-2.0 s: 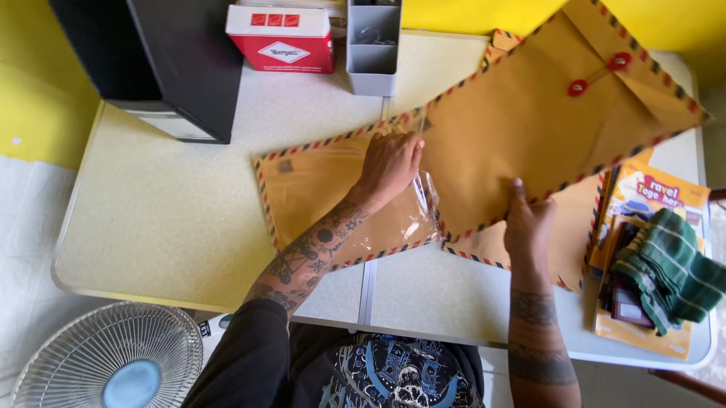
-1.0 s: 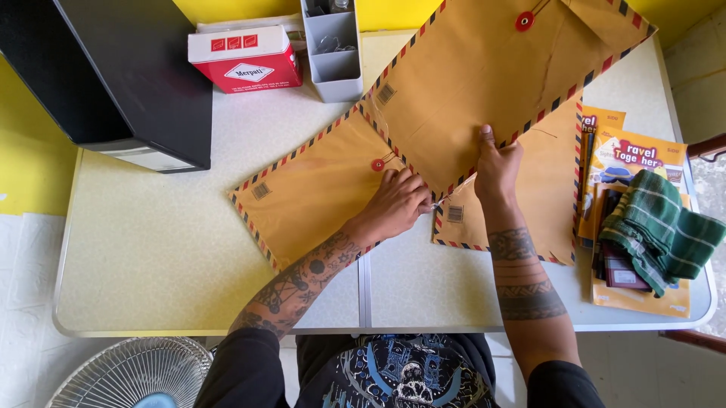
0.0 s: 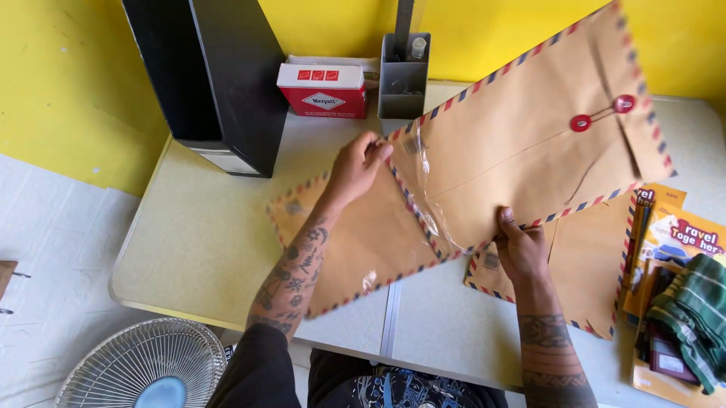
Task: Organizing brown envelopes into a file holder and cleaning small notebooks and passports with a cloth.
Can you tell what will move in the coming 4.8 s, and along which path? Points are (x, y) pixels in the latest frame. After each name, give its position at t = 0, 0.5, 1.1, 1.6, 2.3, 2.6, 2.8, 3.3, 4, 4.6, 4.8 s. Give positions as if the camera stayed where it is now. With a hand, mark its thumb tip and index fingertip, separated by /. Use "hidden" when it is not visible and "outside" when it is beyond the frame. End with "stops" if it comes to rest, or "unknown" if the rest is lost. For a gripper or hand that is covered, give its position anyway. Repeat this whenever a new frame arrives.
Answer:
clear plastic pack of brown envelopes: (354, 238) (294, 182) (300, 160) (303, 166) (307, 166) (307, 168) (326, 171) (375, 175) (395, 173) (407, 165) (404, 163)
brown string-tie envelope: (522, 145) (516, 151) (499, 189) (454, 185) (430, 190) (400, 184) (405, 186) (414, 183) (435, 179) (430, 169) (429, 164)
left hand: (390, 147)/(381, 150) (391, 146)/(395, 136) (406, 167)/(403, 132) (415, 155)/(401, 140) (420, 170)/(408, 148) (413, 163)/(412, 155) (446, 176)/(439, 160) (237, 124)/(229, 104) (293, 137)/(288, 128) (307, 147)/(309, 144) (308, 156)/(308, 145)
right hand: (507, 209)/(505, 196) (638, 229)/(661, 204) (570, 197)/(568, 191) (613, 195)/(579, 146) (577, 204)/(541, 155) (529, 212)/(503, 179) (539, 221)/(519, 179) (549, 189)/(513, 179) (557, 170)/(557, 162) (601, 179)/(565, 160) (594, 170)/(565, 144)

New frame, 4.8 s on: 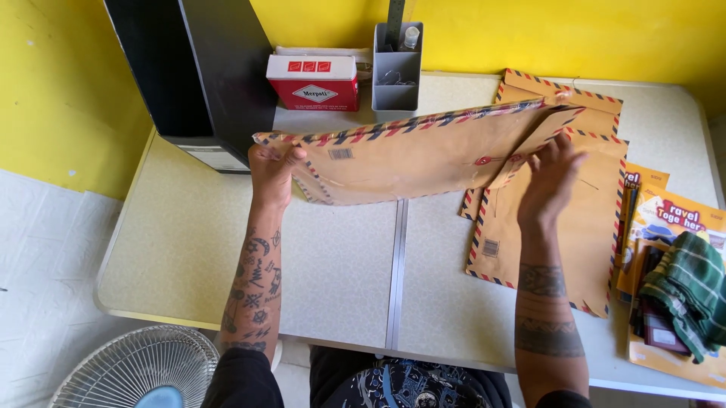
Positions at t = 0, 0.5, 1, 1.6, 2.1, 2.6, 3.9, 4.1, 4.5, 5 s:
clear plastic pack of brown envelopes: (397, 156) (380, 164) (379, 152) (382, 171) (384, 194) (370, 202) (354, 196) (353, 194) (347, 195) (347, 195)
brown string-tie envelope: (422, 156) (396, 165) (391, 155) (388, 173) (386, 194) (373, 202) (354, 196) (353, 194) (347, 195) (347, 195)
left hand: (300, 153)/(300, 142) (288, 162)/(277, 154) (307, 161)/(288, 129) (312, 181)/(306, 163) (320, 167)/(306, 162) (424, 199)/(402, 158) (408, 186)/(381, 151) (415, 182)/(386, 145) (525, 203)/(500, 171) (539, 207)/(500, 171)
right hand: (581, 156)/(551, 132) (543, 157)/(524, 129) (525, 162)/(501, 137) (516, 163)/(502, 166) (503, 161)/(490, 175) (475, 175)/(467, 181) (580, 188)/(571, 186) (637, 197)/(641, 183) (596, 205)/(631, 195) (618, 204)/(644, 198)

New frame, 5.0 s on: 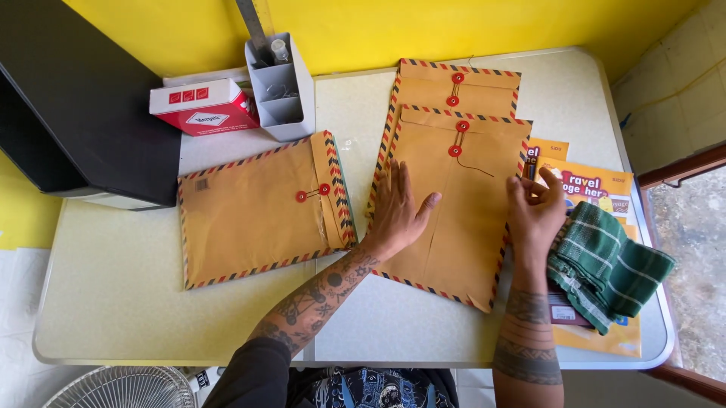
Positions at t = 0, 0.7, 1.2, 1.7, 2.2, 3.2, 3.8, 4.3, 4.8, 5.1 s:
clear plastic pack of brown envelopes: (267, 211) (267, 211) (267, 211) (261, 209) (272, 211) (277, 210) (281, 208) (282, 209) (279, 212) (263, 209)
brown envelope with loose string: (448, 204) (467, 176) (453, 144) (457, 141) (475, 136) (438, 156) (444, 171) (439, 160) (437, 146) (411, 158)
left hand: (437, 196)/(400, 164) (401, 161)/(382, 156) (376, 163)/(373, 171) (309, 173)/(293, 152) (307, 187)/(303, 168) (316, 186)/(310, 165) (324, 143)/(325, 137) (325, 136)/(324, 139) (323, 149)/(316, 112) (326, 157)/(323, 138)
right hand: (512, 180)/(539, 169) (516, 185)/(532, 159) (495, 207)/(496, 204) (466, 211)/(464, 194) (485, 200)/(486, 178) (436, 204)/(439, 196) (444, 216)/(446, 208) (431, 213)/(431, 216) (414, 197)/(413, 198) (383, 204)/(391, 192)

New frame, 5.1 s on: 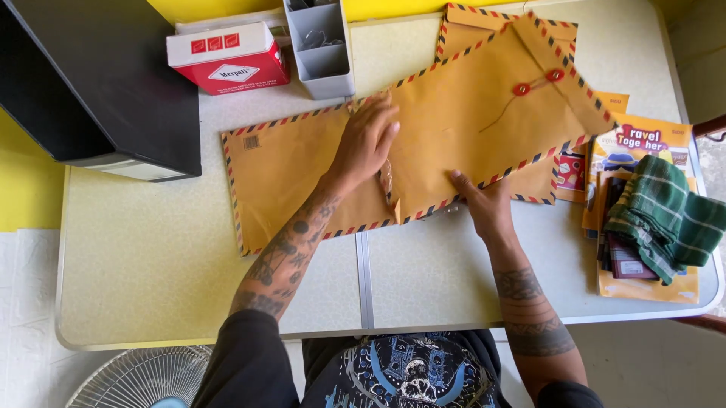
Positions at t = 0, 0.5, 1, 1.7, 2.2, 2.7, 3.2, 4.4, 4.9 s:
clear plastic pack of brown envelopes: (309, 181) (312, 183) (309, 183) (299, 207) (296, 207) (299, 246) (259, 217) (301, 181) (293, 186)
brown envelope with loose string: (482, 122) (479, 103) (478, 104) (441, 120) (424, 134) (391, 157) (431, 145) (436, 157) (391, 162)
left hand: (392, 121)/(391, 100) (391, 208)/(390, 199) (409, 227)/(400, 216) (409, 221)/(393, 219) (405, 218)/(393, 200) (305, 161)/(287, 170) (314, 162)/(280, 158) (351, 170)/(323, 142) (353, 172)/(321, 143)
right hand: (455, 171)/(461, 159) (458, 156)/(466, 147) (453, 155)/(463, 149) (428, 180)/(427, 183) (471, 164)/(471, 167) (442, 177)/(440, 181) (587, 152)/(553, 123) (596, 141)/(542, 108) (537, 129)/(478, 111)

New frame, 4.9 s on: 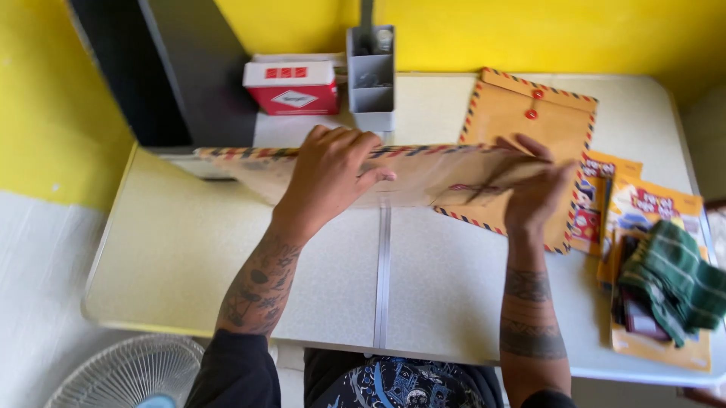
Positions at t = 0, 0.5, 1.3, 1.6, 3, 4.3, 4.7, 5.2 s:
clear plastic pack of brown envelopes: (346, 177) (340, 172) (446, 112) (412, 145) (399, 219) (405, 170) (407, 164) (362, 195)
brown envelope with loose string: (425, 176) (401, 163) (446, 120) (412, 151) (399, 222) (405, 172) (407, 166) (362, 195)
left hand: (393, 177)/(369, 148) (385, 142)/(369, 149) (370, 138)/(372, 130) (353, 137)/(338, 97) (349, 176)/(349, 172) (356, 181)/(346, 162) (355, 180)/(348, 162) (323, 172)/(332, 147)
right hand: (561, 161)/(506, 142) (559, 178)/(535, 142) (492, 139)/(502, 130) (501, 143)/(513, 117) (448, 171)/(452, 169) (441, 180)/(452, 170) (473, 170)/(468, 196) (598, 184)/(608, 166)

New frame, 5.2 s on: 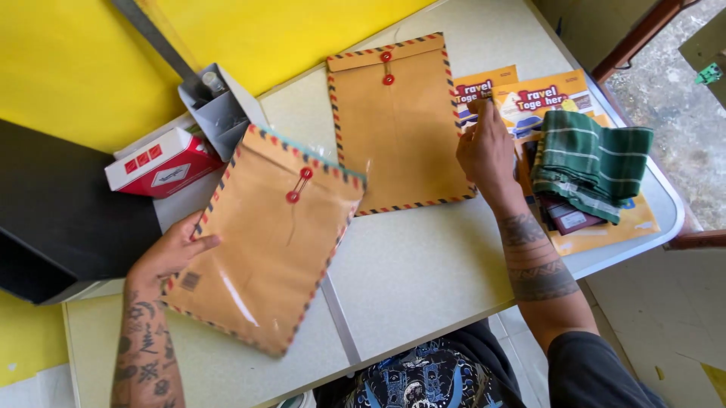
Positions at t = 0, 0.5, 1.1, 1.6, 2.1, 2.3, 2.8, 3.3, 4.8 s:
clear plastic pack of brown envelopes: (267, 240) (261, 233) (261, 233) (264, 247) (254, 248) (255, 246) (247, 253) (245, 255) (239, 249)
brown string-tie envelope: (397, 125) (398, 123) (405, 131) (453, 48) (398, 133) (402, 125) (375, 142) (364, 149) (340, 146)
left hand: (220, 236)/(221, 206) (378, 208)/(355, 160) (411, 214)/(391, 154) (306, 204)/(267, 193) (306, 206)/(302, 206) (299, 200)/(294, 204) (304, 203)/(296, 206) (293, 178)/(284, 179) (334, 243)/(324, 241)
right hand: (474, 126)/(474, 106) (448, 142)/(462, 122) (443, 156)/(438, 151) (500, 129)/(497, 121) (424, 183)/(419, 167) (424, 206)/(422, 195) (383, 224)/(378, 211) (365, 227)/(367, 219) (343, 216)/(354, 215)

